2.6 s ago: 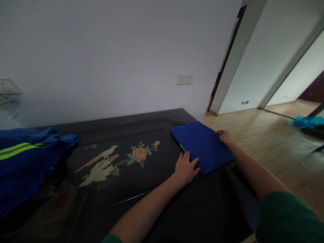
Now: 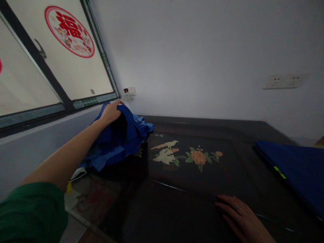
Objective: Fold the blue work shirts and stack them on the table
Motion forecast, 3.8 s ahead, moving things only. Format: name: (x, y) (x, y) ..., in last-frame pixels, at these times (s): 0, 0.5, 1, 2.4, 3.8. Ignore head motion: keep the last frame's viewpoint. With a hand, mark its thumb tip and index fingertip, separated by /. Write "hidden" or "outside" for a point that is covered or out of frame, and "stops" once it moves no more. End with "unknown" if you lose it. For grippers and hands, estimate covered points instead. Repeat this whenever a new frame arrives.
blue work shirt with reflective stripes: (116, 132) (170, 149) (190, 213) (186, 208) (197, 127)
left hand: (121, 110)/(124, 106) (194, 93)/(203, 96) unknown
right hand: (224, 216)/(214, 205) (197, 182)/(203, 155) (245, 155)/(231, 136) (210, 150)/(211, 150) unknown

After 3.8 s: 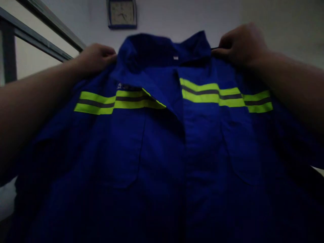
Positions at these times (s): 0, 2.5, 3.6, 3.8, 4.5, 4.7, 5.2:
blue work shirt with reflective stripes: (170, 155) outside outside stops
right hand: (215, 42)/(222, 51) outside unknown

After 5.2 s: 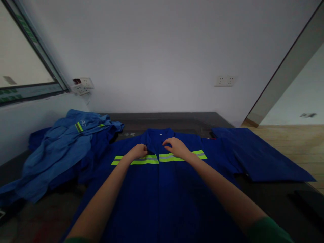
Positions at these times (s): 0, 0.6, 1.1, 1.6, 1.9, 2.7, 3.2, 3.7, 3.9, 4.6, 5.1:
left hand: (147, 152)/(147, 155) (156, 147)/(159, 147) (159, 152)/(161, 146) (155, 147)/(158, 143) (156, 149)/(158, 143) (163, 154)/(162, 145) (164, 154)/(162, 145) (164, 153)/(162, 145) (163, 153)/(162, 145) (163, 153)/(162, 145) (167, 150)/(165, 142)
right hand: (166, 148)/(163, 146) (164, 142)/(162, 141) (162, 141)/(161, 140) (161, 143)/(160, 142) (162, 142)/(161, 141) (162, 141)/(161, 137) (162, 141)/(161, 137) (172, 135)/(171, 129) (198, 134)/(198, 128) (231, 132)/(230, 129) (213, 145)/(212, 139)

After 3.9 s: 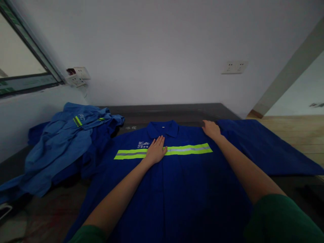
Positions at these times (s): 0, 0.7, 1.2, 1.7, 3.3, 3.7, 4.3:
blue work shirt with reflective stripes: (164, 179) (165, 177) (168, 175) (168, 175) (171, 183) (173, 184) (172, 192)
left hand: (167, 147)/(165, 138) (166, 147)/(165, 138) (170, 144)/(168, 135) (170, 139)/(168, 132) (107, 150)/(106, 150) (110, 158)/(111, 149) (113, 167)/(109, 149)
right hand: (203, 127)/(203, 121) (240, 124)/(238, 121) (220, 139)/(218, 132) (198, 152)/(196, 143) outside outside outside

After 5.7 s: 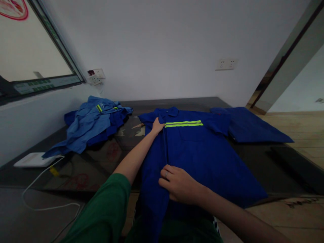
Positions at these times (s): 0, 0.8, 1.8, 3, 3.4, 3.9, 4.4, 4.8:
blue work shirt with reflective stripes: (187, 152) (189, 152) (185, 158) stops
left hand: (164, 125)/(162, 119) (169, 127)/(169, 120) outside outside (151, 227)/(154, 212) (150, 220)/(153, 215) (147, 212)/(150, 210) (162, 201)/(168, 175)
right hand: (165, 192)/(161, 185) (175, 204)/(168, 195) (172, 203)/(178, 199) (169, 191)/(170, 194) (183, 208)/(189, 217) (174, 237)/outside (182, 236)/(180, 238) (171, 181)/(165, 170)

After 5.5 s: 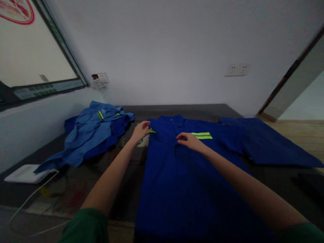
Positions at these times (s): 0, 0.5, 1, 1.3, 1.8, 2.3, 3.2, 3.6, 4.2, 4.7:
blue work shirt with reflective stripes: (190, 169) (184, 155) (187, 159) (188, 159) (188, 159) (188, 160) stops
left hand: (148, 127)/(151, 124) (153, 119)/(154, 120) (158, 121)/(159, 122) (161, 122)/(159, 123) (156, 117)/(156, 117) (156, 120)/(156, 122) (163, 121)/(164, 121) (155, 118)/(157, 115) (165, 128)/(163, 122) (168, 139)/(171, 134)
right hand: (178, 141)/(176, 139) (178, 132)/(179, 128) (181, 136)/(178, 135) (180, 141)/(177, 137) (184, 143)/(181, 140) (185, 126)/(186, 126) (182, 132)/(178, 129) (180, 136)/(177, 132) (181, 138)/(178, 134) (179, 141)/(176, 139)

